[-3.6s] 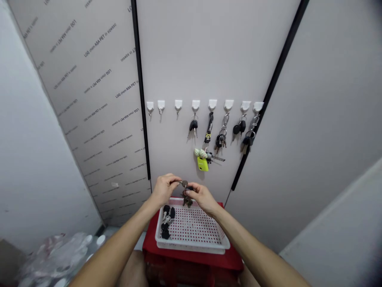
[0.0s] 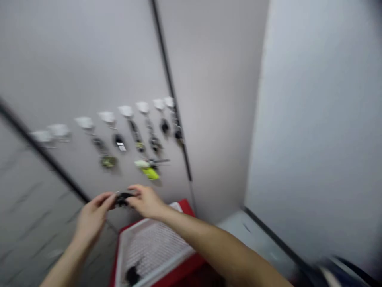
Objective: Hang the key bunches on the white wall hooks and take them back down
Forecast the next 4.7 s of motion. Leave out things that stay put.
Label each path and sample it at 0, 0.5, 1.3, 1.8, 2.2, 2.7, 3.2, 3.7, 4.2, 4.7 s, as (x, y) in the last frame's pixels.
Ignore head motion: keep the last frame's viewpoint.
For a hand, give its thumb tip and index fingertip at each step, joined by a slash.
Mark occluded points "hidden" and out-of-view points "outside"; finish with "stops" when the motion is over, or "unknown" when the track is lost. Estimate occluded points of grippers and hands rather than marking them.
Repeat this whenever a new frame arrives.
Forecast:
small black-headed key set: (133, 275) (133, 275) (133, 275) (129, 262) (97, 230) outside outside (5, 164) (5, 164) outside
black keys with silver blades: (122, 199) (53, 146) (65, 152) (65, 152) (65, 152) (65, 152) (65, 152) (65, 152) (65, 152) (61, 152)
brass and metal key bunch: (104, 155) (104, 155) (104, 155) (104, 155) (104, 155) (104, 155) (104, 155) (104, 155) (104, 155) (96, 154)
left hand: (114, 195)/(116, 197) (36, 138)/(45, 142) (113, 247)/(119, 241) (111, 259)/(119, 250) (96, 235)/(99, 220) (14, 165)/(17, 161) (47, 185)/(47, 181) (86, 179)/(66, 150) (92, 167)/(68, 132) (60, 159)/(39, 153)
right hand: (124, 201)/(123, 190) (57, 144)/(57, 142) (131, 257)/(127, 258) (126, 264)/(128, 261) (95, 226)/(99, 236) (21, 150)/(22, 152) (35, 164)/(31, 160) (103, 167)/(115, 127) (97, 165)/(111, 118) (80, 152)/(89, 140)

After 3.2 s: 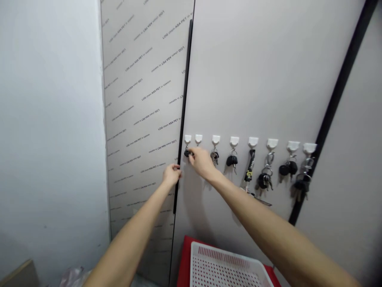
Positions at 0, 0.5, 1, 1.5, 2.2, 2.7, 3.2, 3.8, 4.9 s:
small black-headed key set: (187, 153) (199, 156) (199, 156) (193, 152) hidden hidden hidden hidden hidden
black keys with silver blades: (198, 156) (198, 156) (198, 156) (198, 155) (200, 140) (201, 143) (224, 208) (229, 285) (229, 285)
brass and metal key bunch: (215, 158) (215, 158) (215, 158) (215, 166) (219, 156) (227, 220) outside stops
black-headed keys on small ring: (232, 161) (232, 161) (232, 161) (232, 161) (232, 161) (232, 161) (232, 161) (231, 160) (235, 190)
lanyard keys with neon yellow tag: (247, 185) (247, 185) (247, 185) (247, 185) (247, 185) (247, 185) (247, 185) (254, 184) outside
key bunch on silver carabiner: (265, 178) (265, 178) (265, 178) (265, 178) (265, 178) (265, 178) (265, 178) (265, 178) (273, 177)
left hand: (181, 172)/(181, 169) (257, 197)/(230, 162) (303, 201)/(261, 157) (202, 161)/(192, 151) (196, 145)/(194, 142) (198, 147)/(195, 147) (220, 209)/(223, 209) (245, 168)/(232, 157) (249, 197)/(250, 190)
right hand: (191, 158)/(187, 154) (273, 195)/(282, 163) (296, 198)/(304, 160) (217, 162)/(219, 155) (221, 141)/(217, 140) (228, 203)/(220, 206) unknown

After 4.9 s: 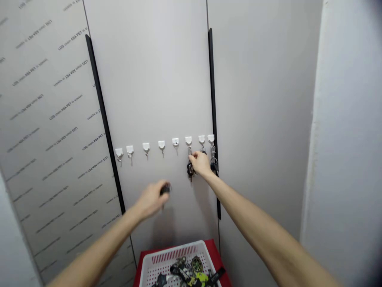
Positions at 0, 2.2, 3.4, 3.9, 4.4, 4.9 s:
black-headed keys on small ring: (165, 189) (162, 281) hidden hidden hidden hidden
key bunch on silver carabiner: (191, 167) hidden (175, 275) stops
black keys on long metal clip: (214, 165) (213, 145) hidden hidden hidden hidden
left hand: (165, 194)/(171, 186) (159, 285)/(167, 273) (155, 170)/(162, 193) (156, 187)/(165, 203) (169, 230)/(169, 239) (178, 285)/(182, 272)
right hand: (190, 155)/(190, 158) (216, 140)/(214, 143) (186, 164)/(185, 187) (175, 150)/(176, 154) (176, 154)/(174, 149) (199, 278)/(199, 283)

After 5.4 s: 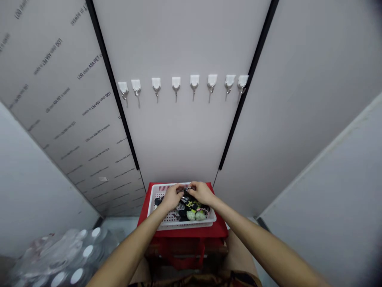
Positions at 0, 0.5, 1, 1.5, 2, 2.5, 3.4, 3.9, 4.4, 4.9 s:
pair of black oval-headed keys: hidden hidden hidden hidden hidden (188, 188) (188, 171) (194, 160) (229, 96) (226, 105)
black keys on long metal clip: (187, 191) (200, 181) (242, 106) (238, 110) (233, 117) stops
left hand: (183, 193)/(186, 187) (192, 166)/(193, 163) (239, 133)/(244, 118) (217, 146)/(218, 136) (177, 200)/(181, 194) (181, 192)/(182, 181) (188, 169)/(188, 167) (192, 153)/(191, 150) (226, 108)/(230, 95) (192, 155)/(194, 148)
right hand: (188, 191)/(188, 192) (197, 170)/(198, 171) (249, 97)/(247, 97) (245, 103)/(243, 103) (191, 194)/(188, 194) (186, 181)/(185, 185) (193, 164)/(190, 164) (197, 154)/(196, 156) (236, 84)/(234, 90) (224, 122)/(222, 115)

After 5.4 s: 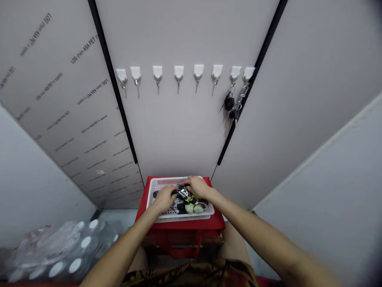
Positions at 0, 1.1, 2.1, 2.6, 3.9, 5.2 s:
lanyard keys with neon yellow tag: (195, 206) (195, 206) (195, 206) (194, 203) (179, 191) (179, 184)
key bunch on silver carabiner: (183, 192) (185, 170) (201, 133) (210, 113) stops
left hand: (176, 196)/(181, 191) (184, 163)/(185, 165) (187, 162)/(189, 159) (194, 212)/(196, 204) (171, 180)/(172, 181) (175, 167)/(175, 160)
right hand: (189, 187)/(183, 187) (188, 169)/(184, 166) unknown

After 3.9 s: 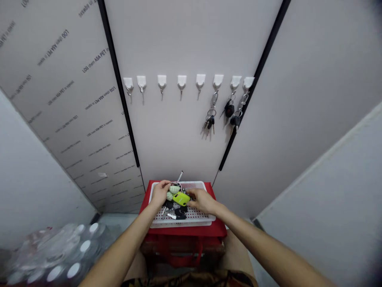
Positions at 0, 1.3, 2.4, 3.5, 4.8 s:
brass and metal key bunch: (196, 196) (196, 196) (196, 196) (183, 195) (189, 203)
lanyard keys with neon yellow tag: (180, 196) (180, 189) (186, 147) (191, 143) (191, 143)
left hand: (172, 185)/(173, 185) (176, 172)/(176, 164) (202, 117)/(198, 116) (176, 205)/(180, 197) (177, 204)/(182, 206)
right hand: (188, 204)/(185, 198) (185, 157)/(184, 149) (207, 91)/(208, 91) (192, 196)/(189, 196) (193, 190)/(188, 192)

